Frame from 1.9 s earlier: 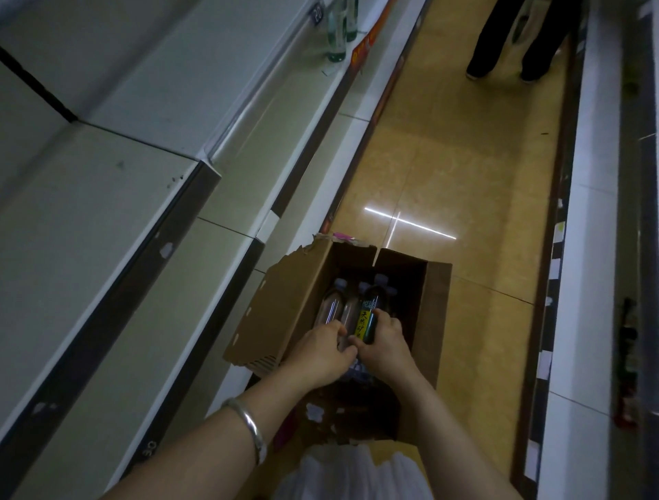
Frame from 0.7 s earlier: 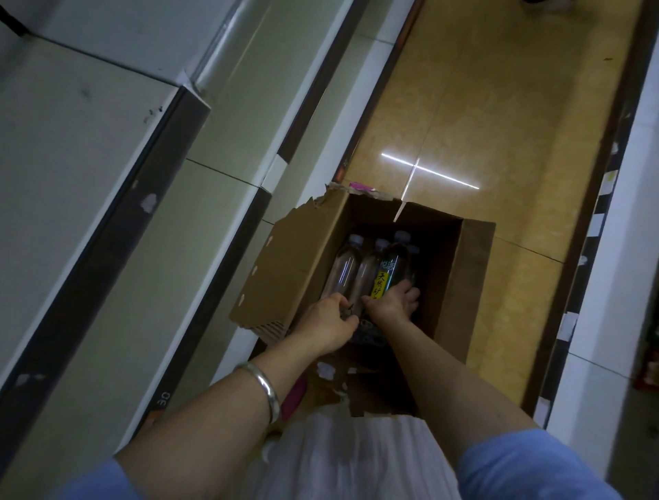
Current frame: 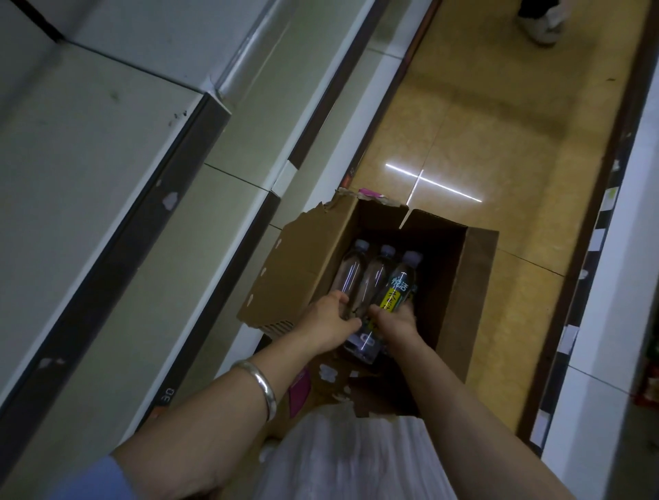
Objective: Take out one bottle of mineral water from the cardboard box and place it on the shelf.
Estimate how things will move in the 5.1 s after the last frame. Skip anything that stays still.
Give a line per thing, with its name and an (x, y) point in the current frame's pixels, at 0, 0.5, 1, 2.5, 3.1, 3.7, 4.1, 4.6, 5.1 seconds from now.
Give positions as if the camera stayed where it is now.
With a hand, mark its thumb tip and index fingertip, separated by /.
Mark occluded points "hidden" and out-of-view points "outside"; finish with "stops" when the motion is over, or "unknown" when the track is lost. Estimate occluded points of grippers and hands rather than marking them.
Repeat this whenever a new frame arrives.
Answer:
clear mineral water bottle with yellow label: (391, 300) (390, 298) (380, 290) hidden hidden hidden hidden hidden hidden
left hand: (361, 319)/(349, 297) (379, 358)/(360, 286) (374, 356)/(358, 273) unknown
right hand: (365, 308)/(390, 302) (361, 312)/(393, 285) (341, 316)/(380, 268) unknown

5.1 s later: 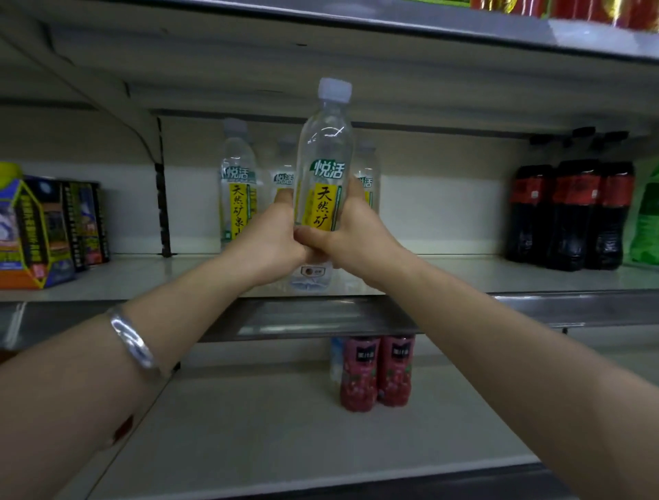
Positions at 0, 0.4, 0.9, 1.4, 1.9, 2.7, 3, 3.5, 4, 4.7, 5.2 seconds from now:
clear mineral water bottle with yellow label: (322, 191) (295, 201) (284, 201) (278, 201) (277, 200) (276, 195) (276, 195) (276, 195) (276, 195) hidden hidden
left hand: (333, 252)/(308, 208) (308, 253)/(283, 217) (265, 233)/(236, 184) (250, 225)/(213, 168) (249, 222)/(203, 165) (311, 218)/(303, 205) (347, 225)/(342, 208) (427, 259)/(424, 237) (510, 307)/(497, 274) outside outside
right hand: (296, 231)/(328, 183) (275, 226)/(309, 197) (264, 226)/(298, 198) (261, 222)/(302, 191) (261, 217)/(306, 184) (297, 242)/(309, 222) (327, 246)/(334, 226) (401, 270)/(406, 241) (478, 312)/(480, 268) outside/(654, 357) outside

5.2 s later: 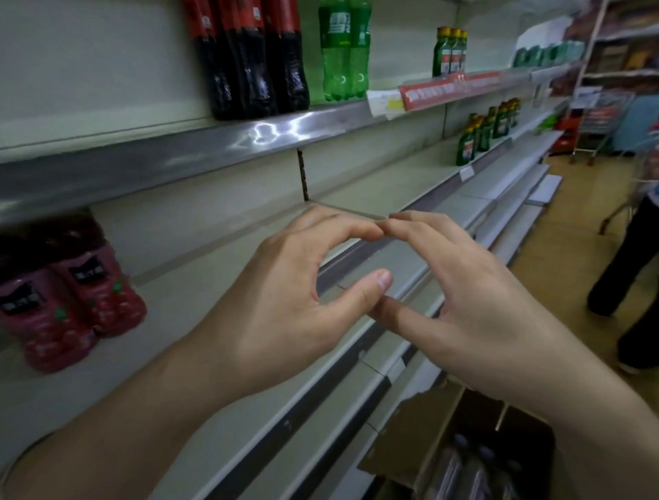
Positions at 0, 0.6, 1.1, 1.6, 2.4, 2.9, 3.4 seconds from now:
left hand: (393, 270)/(396, 228) (473, 321)/(470, 292) (517, 354)/(514, 329) (522, 380)/(519, 359) (512, 428)/(502, 412) (486, 464)/(477, 458) (489, 487)/(481, 486)
right hand: (364, 304)/(358, 215) (448, 334)/(446, 276) (493, 360)/(487, 314) (499, 388)/(501, 351) (499, 434)/(508, 410) (491, 457)/(508, 442) (486, 464)/(508, 460)

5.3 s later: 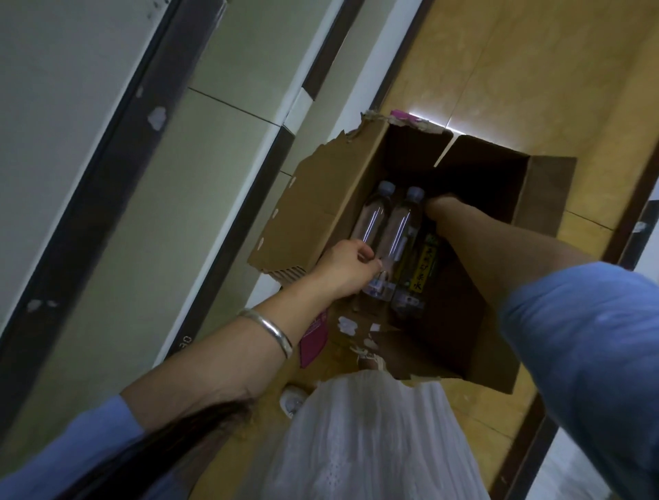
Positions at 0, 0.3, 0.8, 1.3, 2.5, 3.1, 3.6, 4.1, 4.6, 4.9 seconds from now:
clear mineral water bottle with yellow label: (420, 264) (417, 270) (412, 279) (374, 262) hidden hidden hidden hidden hidden hidden
left hand: (382, 258)/(374, 252) (384, 258)/(376, 254) (389, 290)/(375, 268) (406, 303)/(358, 205) unknown
right hand: (416, 208)/(423, 211) (424, 208)/(431, 211) (407, 224)/(422, 203) (351, 130)/(368, 53) unknown

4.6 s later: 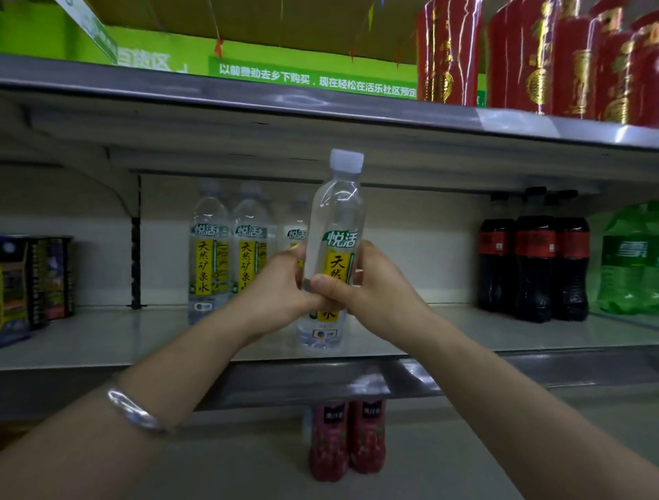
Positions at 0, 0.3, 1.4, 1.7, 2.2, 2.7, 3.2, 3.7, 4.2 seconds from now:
clear mineral water bottle with yellow label: (334, 253) (319, 258) (293, 258) (293, 261) (288, 256) (287, 255) stops
left hand: (343, 301)/(340, 263) (337, 293)/(326, 265) (292, 281)/(270, 254) (289, 292)/(264, 262) (291, 293)/(270, 262) (292, 294)/(268, 261) (286, 297)/(262, 269) (297, 293)/(286, 276) (331, 306)/(321, 287)
right hand: (310, 277)/(326, 259) (298, 271)/(313, 255) (267, 306)/(293, 268) (281, 302)/(303, 270) (266, 299)/(299, 259) (265, 298)/(298, 253) (262, 295)/(296, 258) (299, 303)/(317, 276) (325, 310)/(339, 272)

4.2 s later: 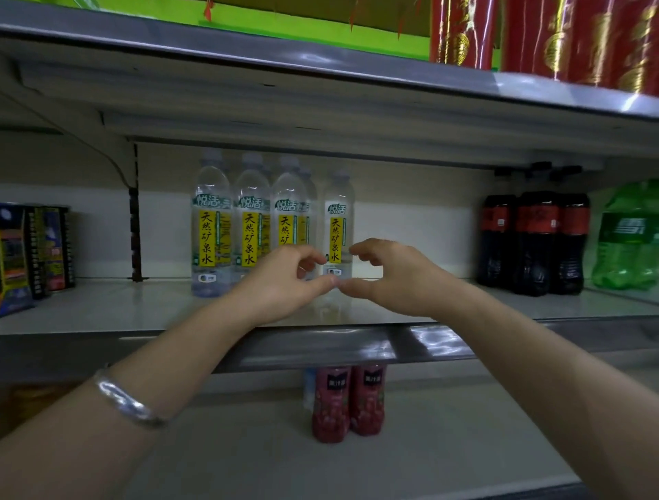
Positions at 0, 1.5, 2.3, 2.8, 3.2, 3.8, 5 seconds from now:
left hand: (341, 276)/(330, 257) (626, 455)/(604, 406) outside outside outside outside outside
right hand: (336, 279)/(348, 243) (579, 452)/(543, 368) outside outside outside outside outside

